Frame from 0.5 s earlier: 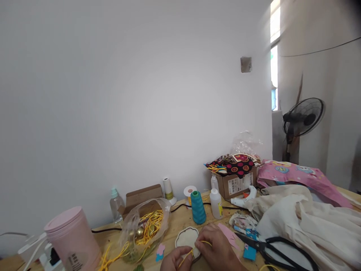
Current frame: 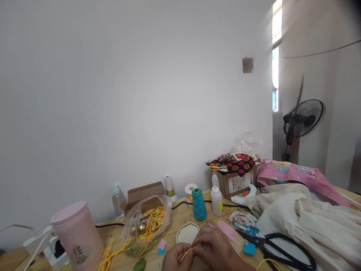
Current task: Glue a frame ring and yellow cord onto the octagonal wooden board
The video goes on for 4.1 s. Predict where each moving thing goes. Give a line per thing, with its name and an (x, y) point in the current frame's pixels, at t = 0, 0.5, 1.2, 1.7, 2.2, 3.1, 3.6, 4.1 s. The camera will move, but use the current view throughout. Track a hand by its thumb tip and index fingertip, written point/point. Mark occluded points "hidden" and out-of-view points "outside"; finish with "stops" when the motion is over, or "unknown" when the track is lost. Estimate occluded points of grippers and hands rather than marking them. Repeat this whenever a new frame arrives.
yellow cord: (191, 249) (194, 248) (194, 250) (196, 250) (194, 247) (195, 252) (196, 251) (197, 254)
left hand: (196, 248)/(197, 251) (195, 249)/(196, 249) (192, 249)/(197, 253) (194, 249)/(196, 250) (192, 249)/(194, 249) (192, 250)/(194, 259) stops
right hand: (196, 247)/(193, 248) (196, 244)/(195, 249) (197, 243)/(197, 250) (198, 243)/(197, 251) (194, 251)/(195, 257) (202, 249)/(204, 260) (200, 250)/(203, 260) (199, 252)/(198, 261)

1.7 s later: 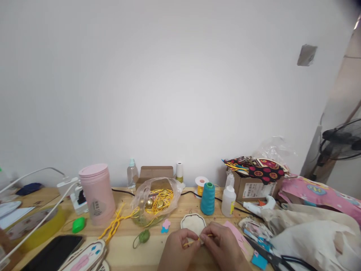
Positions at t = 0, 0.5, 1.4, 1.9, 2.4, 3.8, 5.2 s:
left hand: (199, 238)/(199, 240) (197, 237)/(198, 238) (198, 239)/(198, 247) (198, 240)/(198, 246) (199, 244)/(199, 247) (196, 242)/(200, 248) (200, 240)/(201, 245)
right hand: (204, 234)/(201, 241) (199, 240)/(199, 246) (206, 241)/(207, 252) (205, 242)/(206, 251) (203, 243)/(201, 251) (205, 238)/(204, 248) (214, 222)/(214, 233)

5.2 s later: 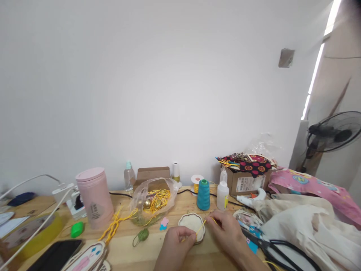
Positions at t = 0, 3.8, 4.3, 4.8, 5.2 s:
yellow cord: (200, 228) (202, 229) (194, 240) (195, 237) (196, 237)
right hand: (208, 216)/(209, 226) (215, 216)/(212, 221) (195, 244)/(196, 243) (200, 233)/(198, 239) (200, 231)/(200, 237)

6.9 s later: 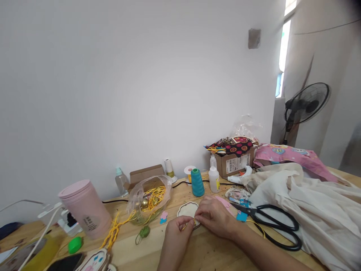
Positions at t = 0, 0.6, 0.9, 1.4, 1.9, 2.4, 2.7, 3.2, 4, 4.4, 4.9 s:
right hand: (197, 216)/(196, 219) (199, 214)/(197, 217) (201, 215)/(199, 218) (200, 215)/(198, 219) (200, 214)/(199, 217) (200, 214)/(198, 219) (200, 216)/(198, 220) (199, 215)/(199, 219) (197, 212)/(200, 219) (198, 222)/(189, 223) (195, 223)/(191, 221)

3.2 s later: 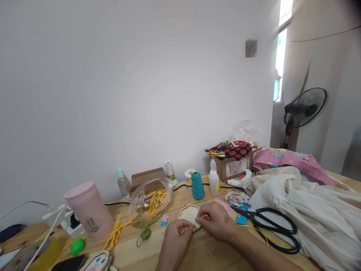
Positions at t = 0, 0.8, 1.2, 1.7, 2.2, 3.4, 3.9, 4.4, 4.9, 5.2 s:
left hand: (193, 224)/(195, 229) (193, 224)/(196, 225) (193, 224)/(197, 231) (193, 222)/(197, 229) (192, 223)/(191, 225) (191, 224)/(190, 217) stops
right hand: (199, 218)/(199, 221) (197, 215)/(200, 221) (198, 224)/(189, 225) (195, 226)/(191, 224) (197, 225)/(193, 226) (199, 223)/(198, 225) (234, 186)/(232, 211) (204, 213)/(203, 214) (215, 204)/(215, 208) (231, 183)/(233, 190)

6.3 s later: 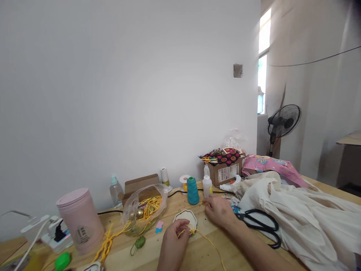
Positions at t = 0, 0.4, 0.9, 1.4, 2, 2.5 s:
right hand: (209, 204)/(206, 206) (201, 209)/(196, 208) (202, 204)/(202, 207) (204, 202)/(201, 205) (231, 185)/(228, 187) (208, 215)/(207, 216)

